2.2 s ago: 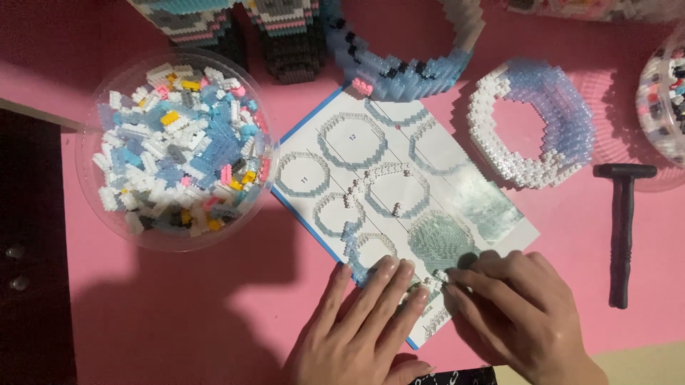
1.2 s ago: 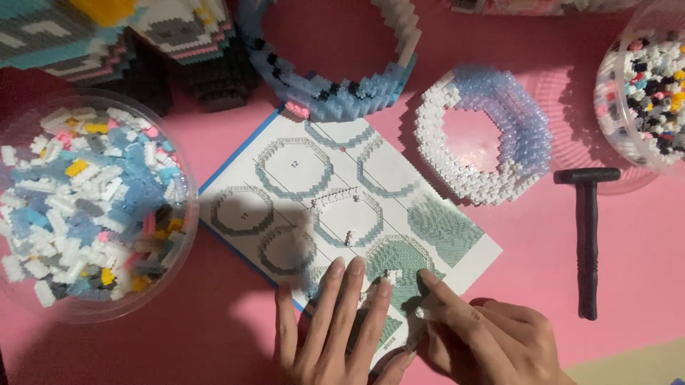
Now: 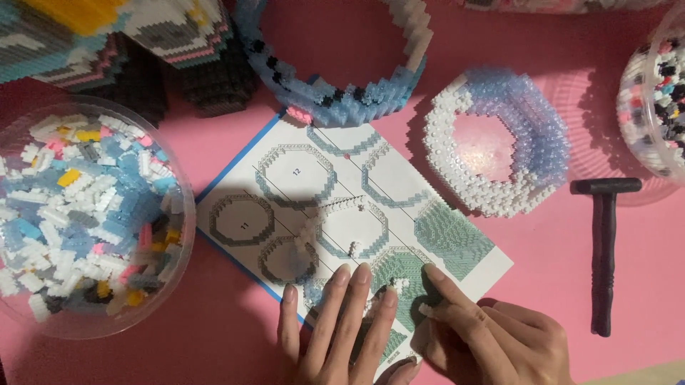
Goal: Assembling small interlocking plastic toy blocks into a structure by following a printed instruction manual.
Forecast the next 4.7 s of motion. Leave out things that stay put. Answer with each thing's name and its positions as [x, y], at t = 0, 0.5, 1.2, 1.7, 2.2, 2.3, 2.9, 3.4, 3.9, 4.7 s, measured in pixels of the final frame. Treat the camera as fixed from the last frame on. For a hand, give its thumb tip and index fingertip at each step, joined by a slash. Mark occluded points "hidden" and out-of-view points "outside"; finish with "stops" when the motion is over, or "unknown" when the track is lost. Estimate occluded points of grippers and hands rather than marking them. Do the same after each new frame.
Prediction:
curved blue and white block strip: [326, 310] [324, 309] [323, 309] [322, 310] [321, 312] [321, 313] [321, 311] [323, 311] [331, 316] [298, 346]
long white block: [425, 309] [422, 305] [421, 303] [419, 305] [417, 325] [420, 326] [411, 326] [408, 322] [404, 316] hidden
left hand: [417, 362]/[395, 290] [417, 360]/[395, 290] [416, 362]/[394, 289] [414, 363]/[384, 288] [418, 373]/[375, 286] [419, 369]/[376, 285] [419, 366]/[378, 284] [420, 372]/[378, 286] [399, 365]/[382, 312] outside/[364, 336]
right hand: [429, 312]/[439, 299] [430, 308]/[431, 289] [431, 305]/[432, 292] [421, 317]/[437, 307] [416, 338]/[432, 319] [419, 334]/[433, 316] [418, 337]/[436, 328] [413, 333]/[434, 325] [411, 327]/[431, 322] [414, 271]/[413, 250]

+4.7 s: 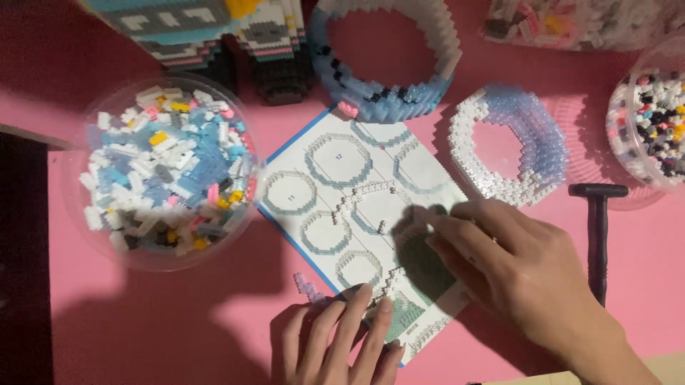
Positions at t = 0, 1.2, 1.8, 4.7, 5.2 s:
curved blue and white block strip: [330, 303] [329, 309] [335, 307] [372, 307] [353, 294]
short white block: [382, 226] [444, 260] hidden hidden [440, 249]
left hand: [395, 338]/[388, 298] [387, 321]/[374, 313] [400, 328]/[379, 314] [375, 380]/outside [421, 337]/[426, 286]
right hand: [434, 243]/[435, 223] [459, 264]/[445, 263] [418, 311]/[413, 274] [436, 317]/[444, 314] outside

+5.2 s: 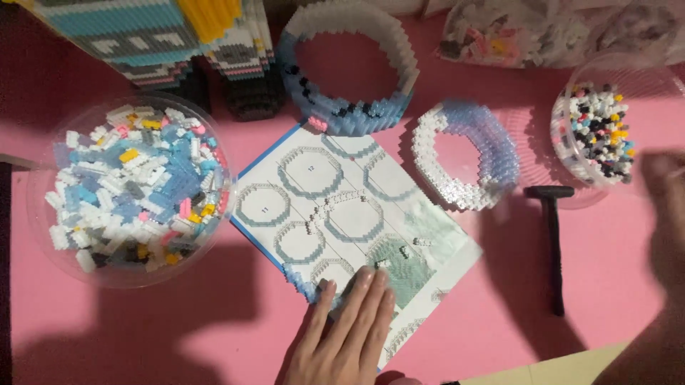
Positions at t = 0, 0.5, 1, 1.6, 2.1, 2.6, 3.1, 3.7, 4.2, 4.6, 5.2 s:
curved blue and white block strip: [319, 298] [311, 299] [323, 300] [312, 306] [304, 331] [308, 324] [323, 285] [331, 260] stops
tiny white block: hidden [590, 157] hidden hidden hidden hidden [392, 290] [371, 325] [365, 323] [362, 316] [359, 315]
left hand: [385, 336]/[390, 286] [422, 374]/[385, 288] [383, 332]/[354, 293] [345, 319]/[335, 306] [331, 328]/[351, 315] [348, 323]/[342, 318] [360, 347]/[382, 298] [352, 356]/[344, 293] [370, 384]/[352, 291] [374, 384]/[351, 289] [371, 378]/[349, 291]
right hand: [646, 167]/[632, 171] [597, 157]/[600, 151] [487, 281]/[490, 262] [390, 299]/[399, 285] [389, 296]/[391, 280] [394, 295]/[396, 282] [395, 297]/[399, 284] [367, 338]/[374, 317] [376, 336]/[363, 313] [373, 329]/[366, 308] [371, 324]/[365, 310]

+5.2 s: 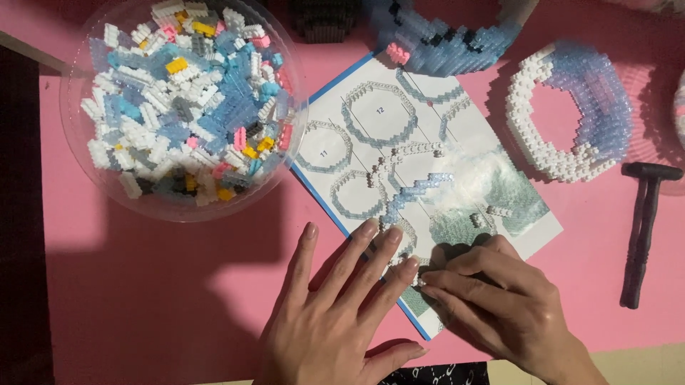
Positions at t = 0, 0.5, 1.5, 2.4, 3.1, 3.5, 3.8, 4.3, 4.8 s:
curved blue and white block strip: [391, 218] [391, 221] [383, 285] [386, 284] [383, 292] [383, 293] [386, 296] [378, 297] [381, 303]
long white block: [499, 211] [499, 211] [529, 216] [466, 264] [441, 269] [438, 268] hidden hidden hidden
left hand: [429, 349]/[415, 255] [433, 352]/[416, 254] [422, 274]/[423, 282] [416, 278]/[415, 278] [411, 276]/[410, 287] [408, 278]/[411, 283] [387, 274]/[410, 293] [405, 278]/[408, 288] [410, 284]/[414, 287]
right hand: [435, 293]/[428, 278] [416, 298]/[424, 276] [517, 223]/[520, 198] [474, 292]/[470, 246] [442, 286]/[439, 253] [440, 279]/[437, 254] [434, 277]/[450, 273] [431, 279]/[434, 269] [445, 308]/[427, 272]

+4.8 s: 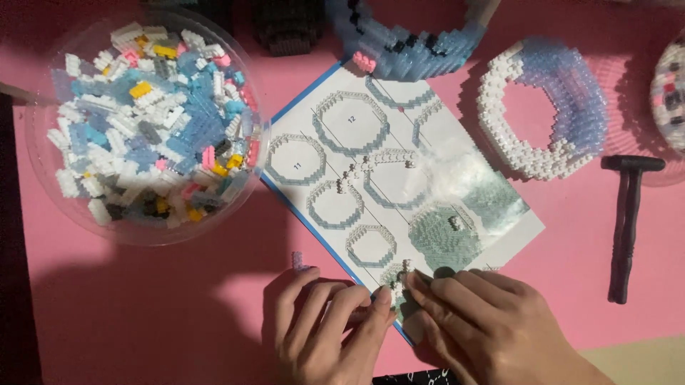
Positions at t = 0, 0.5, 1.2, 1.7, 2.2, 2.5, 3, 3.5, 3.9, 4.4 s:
curved blue and white block strip: [359, 313] [362, 306] [424, 239] [418, 235] [424, 225] [424, 225] [451, 252] [469, 248] [467, 264] [477, 273]
short white block: [456, 222] [460, 224] [515, 218] stops
left hand: [383, 294]/[388, 297] [359, 303]/[354, 306] [442, 249]/[424, 261] [458, 298]/[428, 239] [446, 325]/[421, 272] [435, 349]/[386, 272] [437, 334]/[385, 243] [424, 289]/[393, 242] [398, 240]/[405, 242] [439, 253]/[445, 213]
right hand: [423, 315]/[405, 279] [461, 252]/[470, 236] [575, 291]/[563, 290] unknown

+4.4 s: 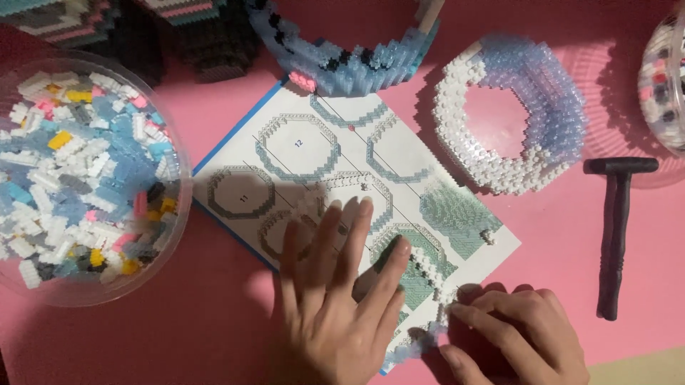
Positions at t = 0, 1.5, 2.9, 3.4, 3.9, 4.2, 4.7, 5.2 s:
curved blue and white block strip: [443, 305] [446, 299] [442, 308] [443, 316] [420, 340] stops
left hand: [408, 278]/[407, 240] [433, 350]/[401, 245] [434, 327]/[415, 245] [426, 318]/[398, 265] outside/[214, 364] [60, 384]/[42, 373] outside/[41, 383] [120, 343]/[97, 341]
right hand: [441, 335]/[456, 309] [433, 350]/[433, 284] [448, 340]/[441, 265] [461, 342]/[458, 264] [336, 313]/[331, 283] [44, 254]/[37, 231] [57, 250]/[38, 229] [103, 211]/[103, 184]

